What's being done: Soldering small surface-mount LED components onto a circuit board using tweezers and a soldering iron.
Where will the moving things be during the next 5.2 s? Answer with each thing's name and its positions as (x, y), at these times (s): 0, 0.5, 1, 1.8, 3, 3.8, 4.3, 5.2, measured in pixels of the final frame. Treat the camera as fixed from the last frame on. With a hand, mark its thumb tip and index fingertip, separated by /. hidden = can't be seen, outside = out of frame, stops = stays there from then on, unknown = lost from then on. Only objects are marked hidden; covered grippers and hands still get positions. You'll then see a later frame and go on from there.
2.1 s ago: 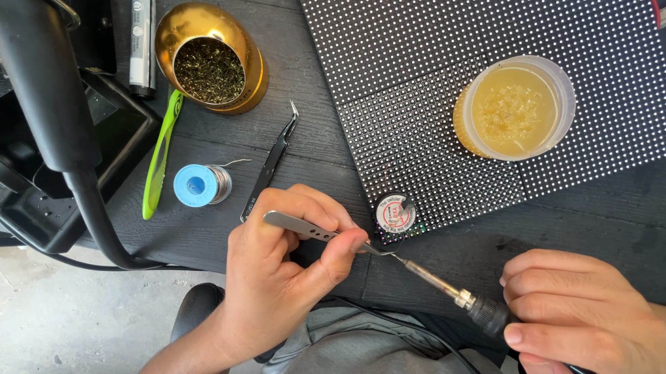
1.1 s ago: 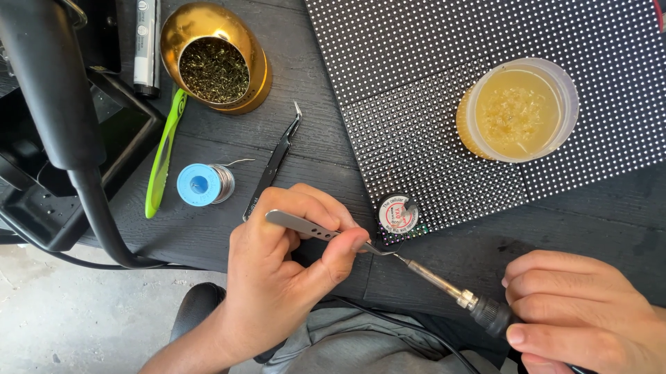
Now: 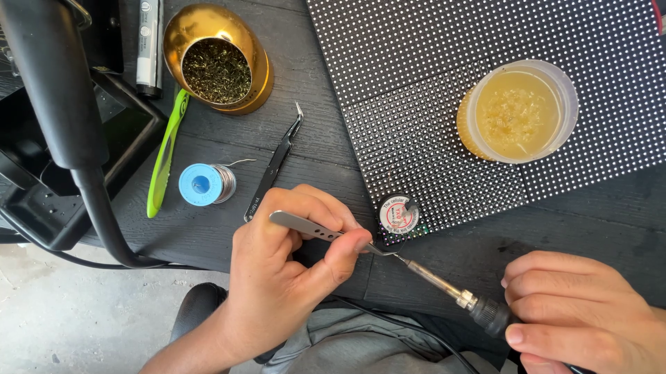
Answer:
black-handled soldering iron: (490, 316) (490, 315) (490, 316) (489, 316) (490, 317) (491, 317) (491, 317) (512, 344)
left hand: (364, 234)/(330, 224) (360, 235)/(329, 223) (363, 235)/(329, 224) (361, 235)/(328, 225) (363, 237)/(328, 226) (367, 236)/(333, 228) (364, 237)/(332, 226) (358, 251)/(323, 242)
right hand: (513, 343)/(528, 338) (518, 343)/(525, 337) (516, 347)/(521, 335) (522, 349)/(519, 335) (517, 350)/(519, 337) (521, 349)/(518, 334) (523, 352)/(516, 332) outside/(536, 365)

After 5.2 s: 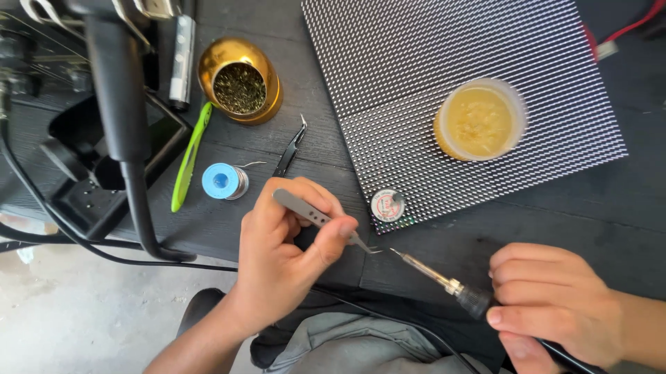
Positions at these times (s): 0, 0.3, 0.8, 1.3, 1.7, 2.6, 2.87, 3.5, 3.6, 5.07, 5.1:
silver curved tweezers with holes: (323, 220) (312, 205) (300, 199) (300, 199) (300, 199) (300, 199) (300, 199) (300, 199) (300, 199) (307, 254) (307, 253)
black-handled soldering iron: (477, 302) (501, 342) (538, 353) (532, 362) (494, 305) (478, 281) (477, 279) (480, 284) (478, 285) (466, 283) (466, 283)
blue spool of solder wire: (225, 182) (225, 182) (225, 182) (248, 223) (344, 271) (360, 262) (361, 262) (342, 265) (301, 255) (245, 153) (245, 153)
left hand: (348, 219)/(321, 213) (331, 232)/(329, 194) (281, 229)/(247, 221) (271, 264)/(239, 226) (373, 255)/(366, 243) (382, 228)/(388, 232) (381, 228)/(387, 231) (367, 239)/(368, 233) (330, 224)/(328, 215) (345, 233)/(342, 228) (347, 230)/(347, 228)
right hand: (514, 330)/(495, 316) (533, 373)/(508, 352) (509, 346)/(514, 372) outside/(530, 364) (505, 323)/(497, 309) (492, 307)/(491, 293) (490, 304)/(491, 291) (497, 311)/(492, 297) (495, 312)/(490, 298) (478, 311)/(482, 295) (478, 310)/(482, 295)

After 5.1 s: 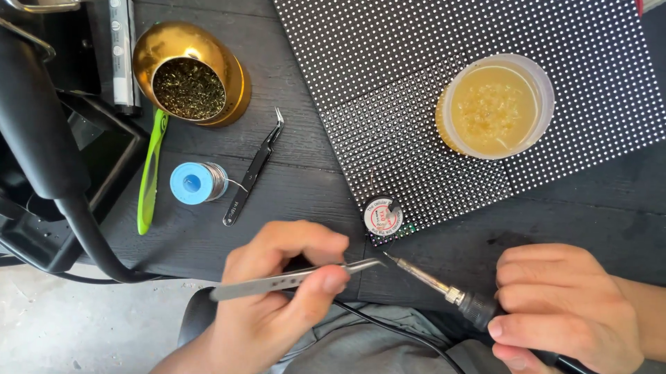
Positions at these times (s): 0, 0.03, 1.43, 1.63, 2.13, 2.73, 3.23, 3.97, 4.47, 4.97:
silver curved tweezers with holes: (295, 278) (294, 278) (310, 281) stops
left hand: (332, 271)/(329, 260) (334, 268)/(335, 261) (350, 263)/(332, 264) stops

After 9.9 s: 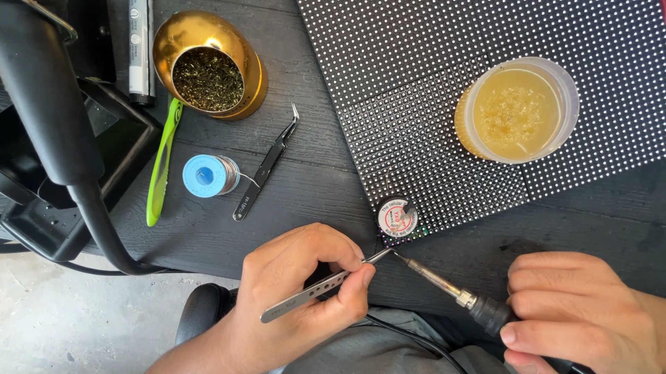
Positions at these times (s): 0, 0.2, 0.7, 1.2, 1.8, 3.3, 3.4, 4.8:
silver curved tweezers with holes: (326, 284) (327, 284) (328, 285) (328, 285) (326, 285) (325, 285) (325, 285) (24, 250)
black-handled soldering iron: (490, 314) (490, 315) (489, 315) (489, 315) (490, 315) (493, 316) (493, 316) (366, 345)
left hand: (366, 263)/(352, 272) (369, 263)/(353, 273) (370, 264)/(354, 274) (368, 265)/(354, 275) (368, 264)/(352, 275) (366, 264)/(352, 274) (367, 263)/(353, 273) (19, 255)/(50, 199)
right hand: (501, 348)/(507, 332) (503, 350)/(507, 331) (501, 347)/(507, 331) (501, 347)/(506, 331) (502, 349)/(507, 332) (506, 351)/(510, 332) (506, 352)/(509, 333) (322, 324)/(301, 314)

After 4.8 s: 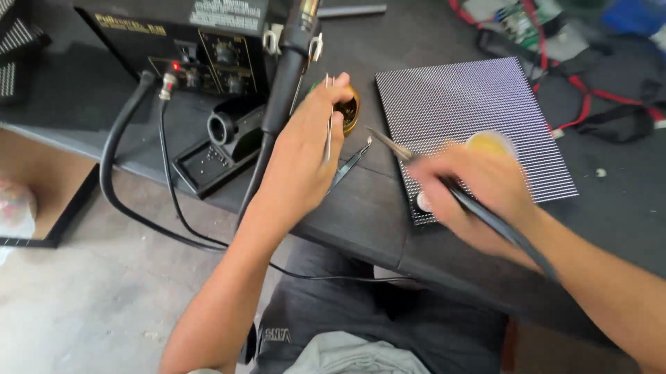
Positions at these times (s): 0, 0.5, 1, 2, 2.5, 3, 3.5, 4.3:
silver curved tweezers with holes: (329, 119) (332, 122) (345, 120) (424, 157) (422, 155) (411, 146) (399, 155) (400, 161)
black-handled soldering iron: (445, 181) (376, 115) (506, 196) (513, 242) (511, 236) (519, 253) (513, 240) (529, 233)
small round magnetic screw with red-and-white label: (425, 201) (425, 201) (425, 201) (437, 190) (435, 174) (431, 169) stops
left hand: (336, 117)/(351, 103) (335, 116)/(343, 87) (354, 116)/(363, 81) (456, 188)/(455, 165) (442, 181)/(456, 149) (429, 151)/(425, 155) (419, 166)/(409, 152) (421, 170)/(410, 160)
right hand: (427, 175)/(416, 173) (355, 113)/(354, 122) (494, 215)/(490, 199) (497, 248)/(498, 240) (498, 237)/(501, 233) (498, 263)/(497, 253) (493, 252)/(497, 244) (506, 245)/(504, 235)

